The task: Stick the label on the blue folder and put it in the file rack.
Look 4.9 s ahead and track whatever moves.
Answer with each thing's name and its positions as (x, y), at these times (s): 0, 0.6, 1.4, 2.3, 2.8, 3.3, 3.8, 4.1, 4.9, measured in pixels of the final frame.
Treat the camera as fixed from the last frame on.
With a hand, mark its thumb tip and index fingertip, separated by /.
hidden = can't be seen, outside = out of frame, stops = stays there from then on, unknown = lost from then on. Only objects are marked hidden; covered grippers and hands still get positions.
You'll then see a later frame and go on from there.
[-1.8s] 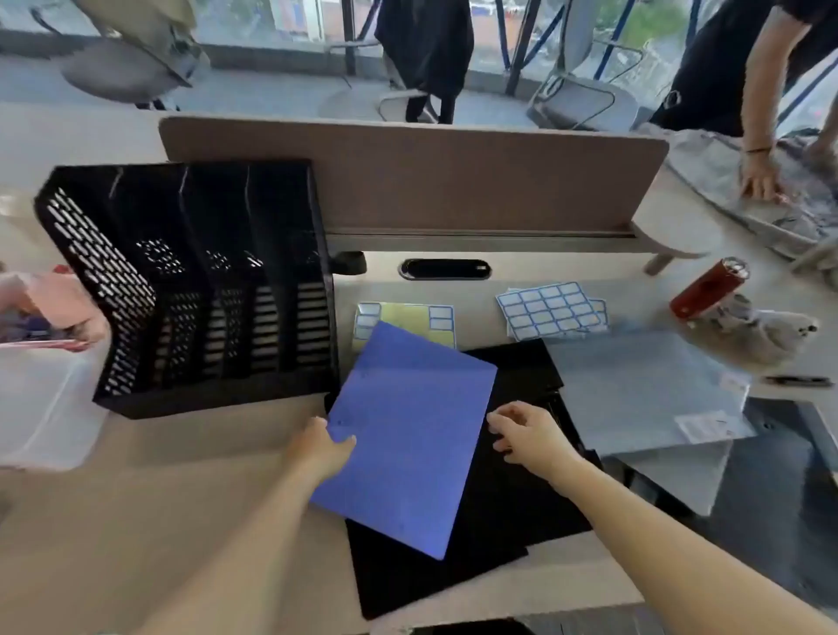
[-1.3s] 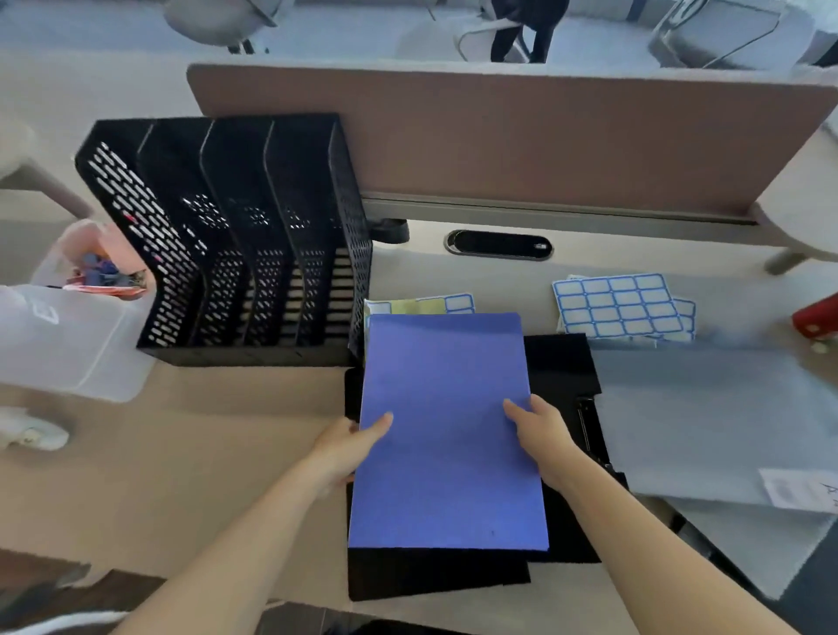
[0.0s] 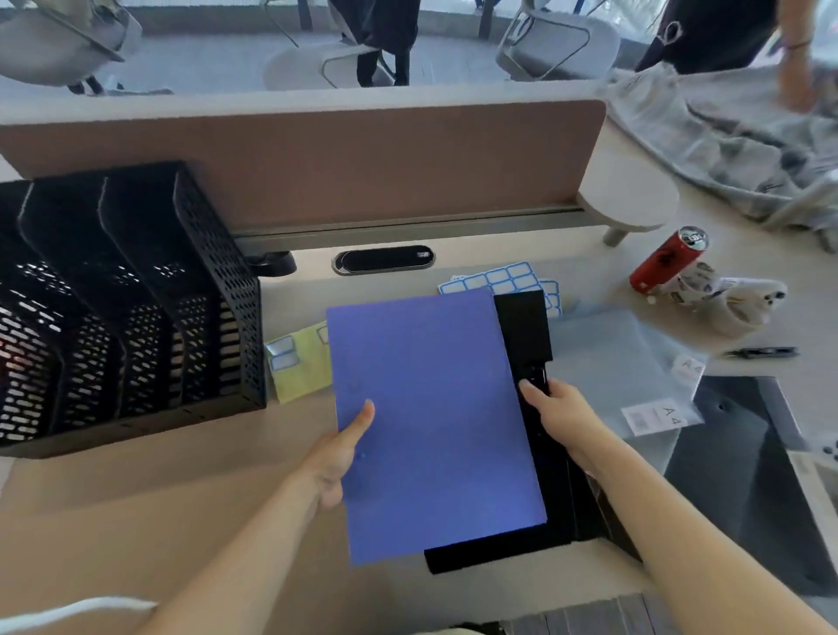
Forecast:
blue folder: (432, 422) (465, 424) (397, 476) (404, 478) (413, 493) (418, 498) stops
stack of black clipboard folders: (543, 432) (567, 393) stops
small blue-bordered white label: hidden hidden (296, 400) (296, 400) (303, 398) (299, 388) (305, 387) (310, 395) (332, 378)
left hand: (381, 398)/(390, 411) (420, 403)/(423, 416) (350, 485)/(336, 483) (300, 414)/(310, 421) (301, 405)/(299, 422) (289, 393)/(297, 404) (296, 401)/(306, 407) (304, 402)/(313, 408) (329, 385)/(328, 385)
right hand: (520, 380)/(513, 393) (534, 386)/(538, 360) (395, 448)/(392, 407) (345, 385)/(328, 379) (351, 396)/(336, 399) (308, 382)/(316, 381) (325, 384)/(311, 380) (314, 381)/(320, 393) (342, 381)/(338, 381)

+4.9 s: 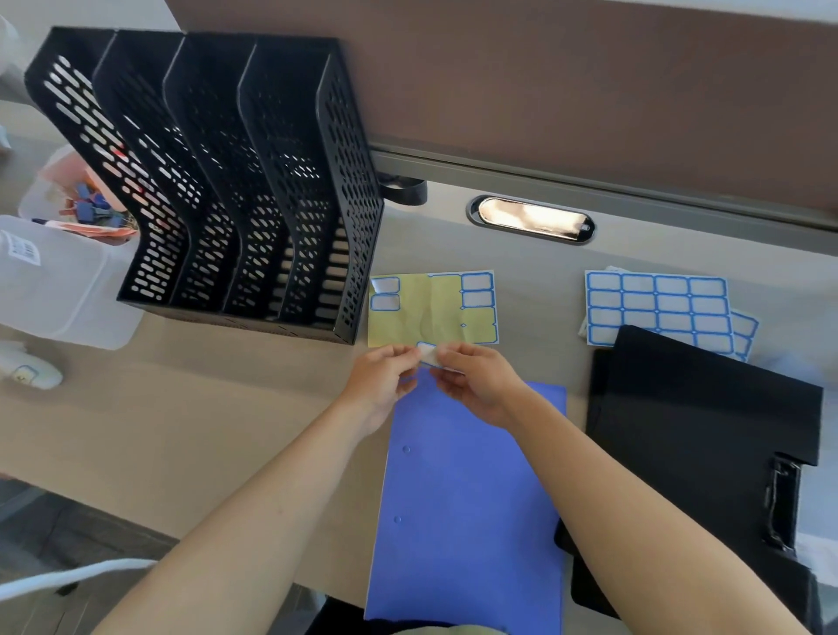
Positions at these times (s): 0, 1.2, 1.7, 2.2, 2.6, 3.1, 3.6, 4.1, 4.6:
small blue-bordered white label: (428, 354) (450, 386) (448, 400) (423, 406) (417, 491) (382, 444) (418, 461) (477, 371) (508, 313)
left hand: (421, 354)/(421, 355) (429, 392)/(428, 354) (442, 389)/(443, 393) (430, 393)/(420, 399) (414, 471)/(410, 477) (379, 426)/(377, 413) (417, 442)/(416, 437) (410, 362)/(401, 375) (412, 373)/(431, 348)
right hand: (436, 355)/(433, 354) (458, 383)/(457, 385) (468, 398)/(463, 394) (440, 396)/(434, 400) (429, 474)/(424, 480) (395, 437)/(396, 439) (433, 452)/(434, 456) (484, 362)/(485, 365) (510, 303)/(518, 305)

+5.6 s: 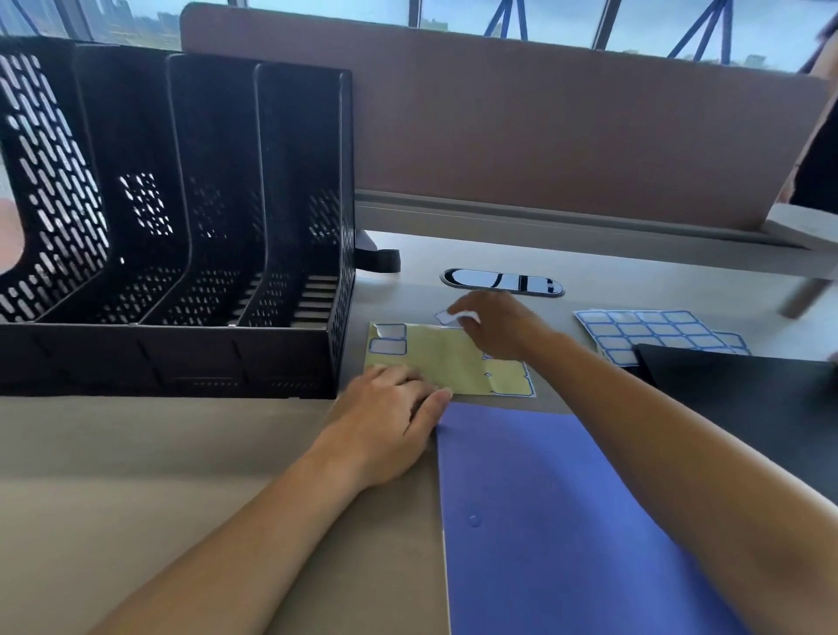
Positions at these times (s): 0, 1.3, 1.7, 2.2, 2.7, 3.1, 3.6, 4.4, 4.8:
blue folder: (563, 537) (563, 537) (563, 537) (563, 537) (563, 537) (563, 537) (563, 537) (563, 537) (594, 571)
small blue-bordered white label: (389, 331) (399, 321) (450, 305) (487, 377) (506, 402) (497, 419) (492, 413) (493, 407) (510, 410)
left hand: (443, 389)/(441, 396) (429, 376)/(436, 378) (429, 365)/(416, 400) (484, 371)/(482, 363) (507, 407)/(507, 399) (513, 423)/(502, 377) (502, 426)/(493, 386) (431, 399)/(444, 421) (475, 411)/(484, 422)
right hand: (464, 312)/(448, 314) (402, 314)/(416, 321) (443, 296)/(450, 306) (496, 389)/(498, 390) (503, 403)/(513, 399) (503, 405)/(518, 407) (492, 406)/(504, 406) (475, 407)/(507, 407) (495, 401)/(516, 412)

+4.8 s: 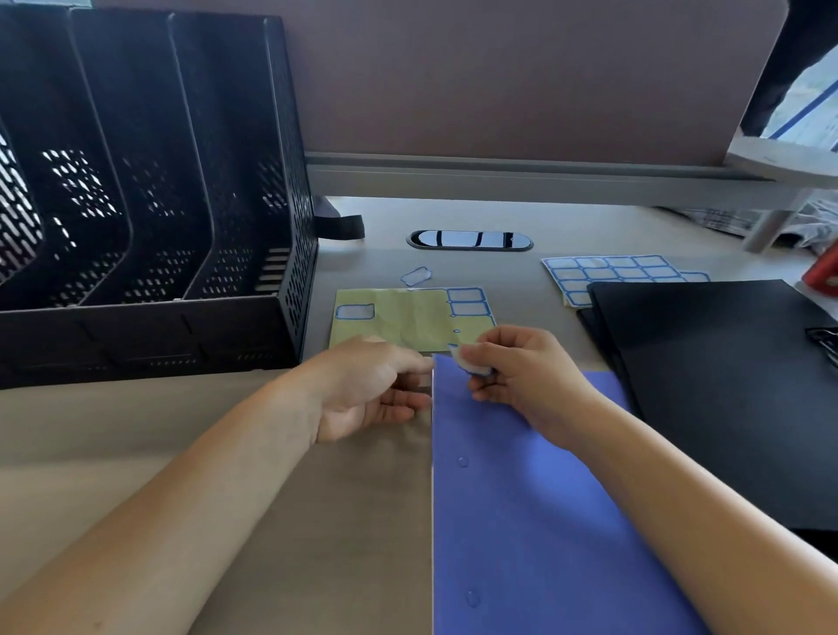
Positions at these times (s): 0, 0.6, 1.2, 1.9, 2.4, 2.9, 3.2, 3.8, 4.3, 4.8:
blue folder: (557, 504) (558, 502) (532, 500) (534, 502) (534, 503) (533, 505) (530, 497) (497, 484) (523, 516) (513, 551)
small blue-bordered white label: (471, 361) (489, 350) (449, 369) (441, 374) (437, 373) (436, 375) (470, 340) (617, 251) (636, 200) (444, 288)
left hand: (435, 365)/(446, 375) (448, 356)/(460, 356) (419, 394)/(437, 349) (432, 387)/(439, 353) (427, 379)/(440, 348) (427, 385)/(426, 340) (412, 369)/(417, 336) (294, 298)/(302, 281) (576, 235)/(525, 307) (392, 372)/(428, 378)
right hand: (456, 353)/(476, 362) (469, 338)/(492, 344) (434, 360)/(461, 366) (445, 361)/(446, 373) (445, 361)/(446, 371) (444, 360)/(445, 374) (472, 333)/(475, 341) (598, 236)/(585, 262) (620, 188)/(620, 204) (437, 278)/(437, 280)

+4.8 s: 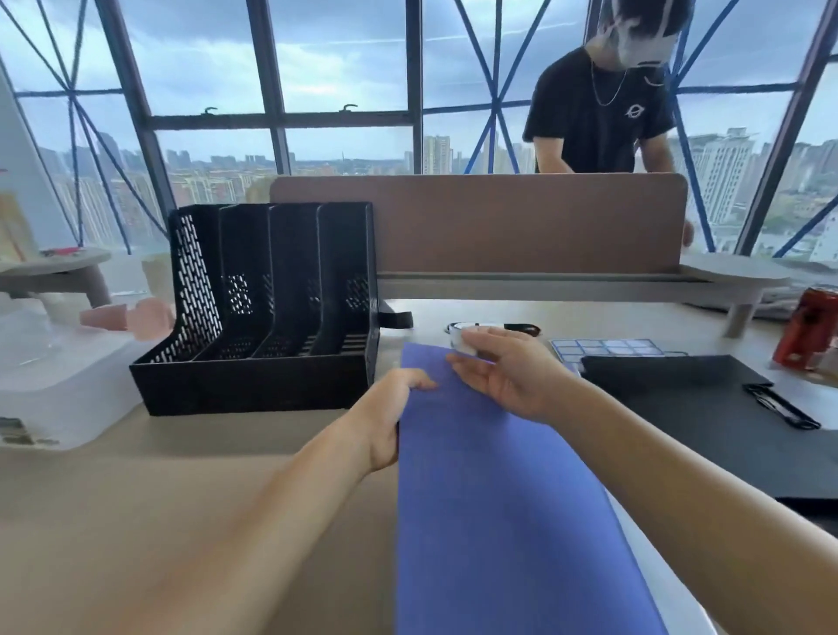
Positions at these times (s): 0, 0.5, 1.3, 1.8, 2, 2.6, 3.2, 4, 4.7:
blue folder: (511, 504) (518, 502) (499, 480) (498, 481) (498, 482) (498, 482) (499, 485) (498, 484) (500, 493)
small blue-bordered white label: (463, 340) (435, 394) (429, 402) (432, 398) (434, 396) (430, 400) (430, 402) (430, 401) (425, 407)
left hand: (435, 388)/(456, 395) (441, 435)/(453, 412) (421, 392)/(432, 414) (423, 395)/(433, 413) (430, 412)/(438, 412) (421, 403)/(440, 410) (420, 406)/(440, 412) (429, 388)/(434, 417) (413, 383)/(431, 408)
right hand: (460, 335)/(460, 335) (436, 386)/(441, 393) (433, 392)/(433, 400) (436, 390)/(437, 396) (437, 389)/(437, 395) (433, 391)/(435, 399) (432, 392)/(434, 400) (434, 392)/(434, 399) (427, 395)/(428, 401)

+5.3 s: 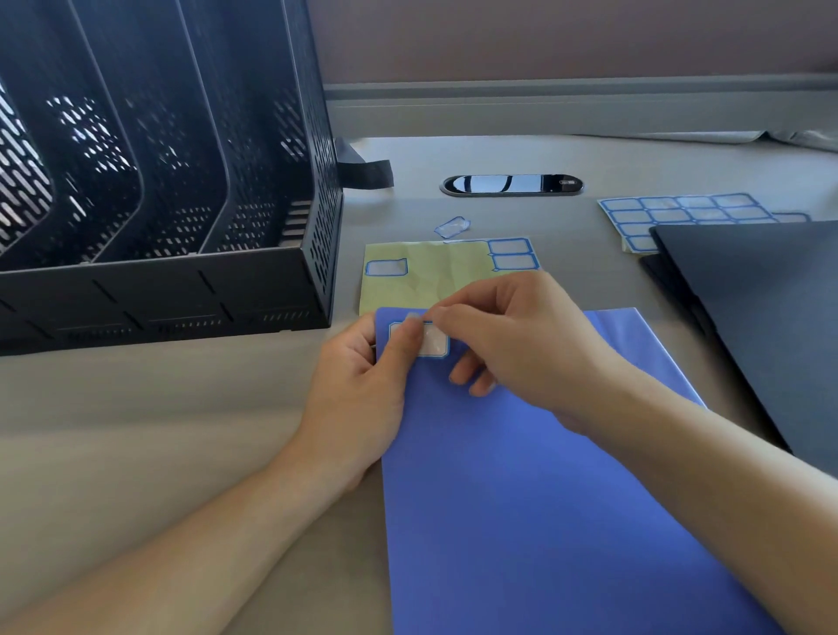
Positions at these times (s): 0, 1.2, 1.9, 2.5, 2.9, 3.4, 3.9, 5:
left hand: (424, 312)/(435, 335) (414, 321)/(442, 328) (412, 320)/(444, 323) (415, 325)/(446, 324) (410, 327)/(440, 322) (410, 320)/(438, 322) (408, 325)/(437, 325) (416, 309)/(426, 354)
right hand: (441, 316)/(423, 333) (431, 327)/(426, 328) (434, 327)/(426, 326) (438, 330)/(431, 327) (438, 325)/(433, 324) (439, 324)/(432, 325) (438, 322)/(462, 275) (424, 324)/(465, 296)

